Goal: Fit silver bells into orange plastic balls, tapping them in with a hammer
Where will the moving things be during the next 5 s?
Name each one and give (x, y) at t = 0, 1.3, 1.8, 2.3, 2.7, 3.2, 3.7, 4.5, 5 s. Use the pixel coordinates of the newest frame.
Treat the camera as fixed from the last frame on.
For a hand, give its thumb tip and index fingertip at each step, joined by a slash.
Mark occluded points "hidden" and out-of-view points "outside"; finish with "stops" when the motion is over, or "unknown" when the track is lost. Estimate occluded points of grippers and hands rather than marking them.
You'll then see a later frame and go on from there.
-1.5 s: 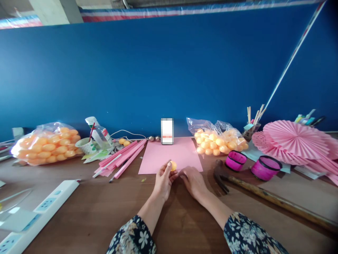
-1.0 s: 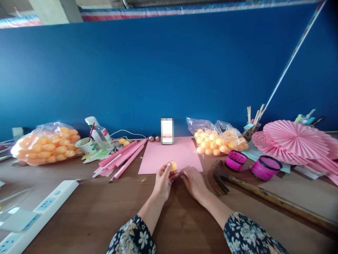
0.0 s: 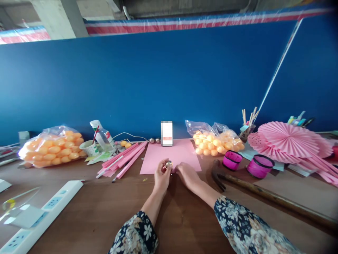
right hand: (177, 170)/(175, 172) (176, 169)/(178, 171) (179, 166)/(177, 167) (181, 163)/(177, 164) (182, 160)/(180, 163) (179, 162)/(178, 163) (179, 163)/(178, 165) stops

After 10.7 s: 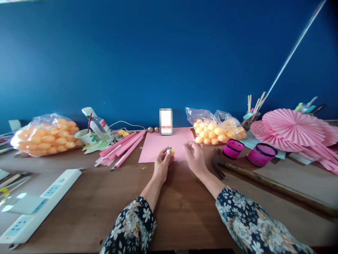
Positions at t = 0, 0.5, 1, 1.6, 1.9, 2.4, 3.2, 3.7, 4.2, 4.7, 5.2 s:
wooden-handled claw hammer: (262, 183) (262, 183) (254, 185) (214, 192) (209, 191) (207, 193) (207, 192) (209, 192) (211, 192) (208, 193) (206, 192)
left hand: (170, 152)/(169, 147) (167, 151)/(169, 149) (168, 151)/(168, 148) (176, 156)/(170, 148) (177, 157)/(172, 148) (177, 156)/(172, 146) (173, 154)/(172, 148) (173, 155)/(171, 147) (172, 154)/(172, 148) stops
right hand: (185, 147)/(184, 147) (240, 171)/(233, 162) (236, 175)/(228, 166) (195, 168)/(195, 170) (188, 166)/(189, 169) (187, 166)/(188, 168) (187, 163)/(187, 165) (188, 161)/(190, 165) (190, 161)/(190, 164) (188, 161)/(188, 165) (187, 160)/(188, 164)

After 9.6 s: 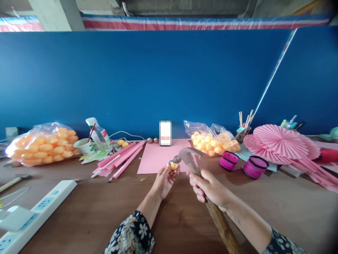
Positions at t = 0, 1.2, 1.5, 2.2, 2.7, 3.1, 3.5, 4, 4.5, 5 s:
orange plastic ball with silver bells: (173, 165) (174, 166) (174, 165) (174, 166) (172, 166) (171, 166) (170, 165) (166, 164) stops
wooden-handled claw hammer: (211, 204) (211, 206) (211, 206) (210, 207) (212, 205) (210, 207) (211, 207) (240, 210) (254, 205) (250, 196)
left hand: (170, 164)/(176, 164) (174, 166)/(175, 161) (178, 168)/(174, 158) (179, 170)/(174, 162) (176, 171)/(172, 162) (175, 170)/(172, 161) (175, 168)/(169, 160) (171, 165)/(165, 160) stops
right hand: (191, 173)/(190, 176) (191, 174)/(191, 178) (190, 176)/(190, 178) (189, 177)/(189, 179) (191, 174)/(191, 177) (189, 175)/(188, 178) (189, 175)/(189, 179) (211, 183)/(211, 182) (226, 185)/(224, 180) (227, 184)/(224, 177)

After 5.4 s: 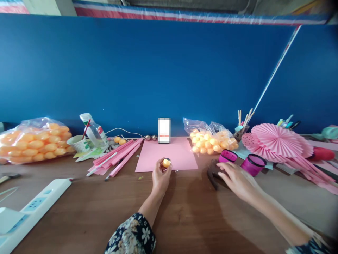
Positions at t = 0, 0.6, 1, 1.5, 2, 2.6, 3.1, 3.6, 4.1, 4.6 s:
right hand: (220, 173)/(216, 167) (178, 171)/(178, 174) (182, 164)/(180, 164) (184, 163)/(182, 166) (181, 161)/(178, 161) (179, 161)/(176, 160) (179, 162)/(176, 162) (179, 163)/(176, 162) (178, 164)/(177, 165) (178, 163)/(176, 165)

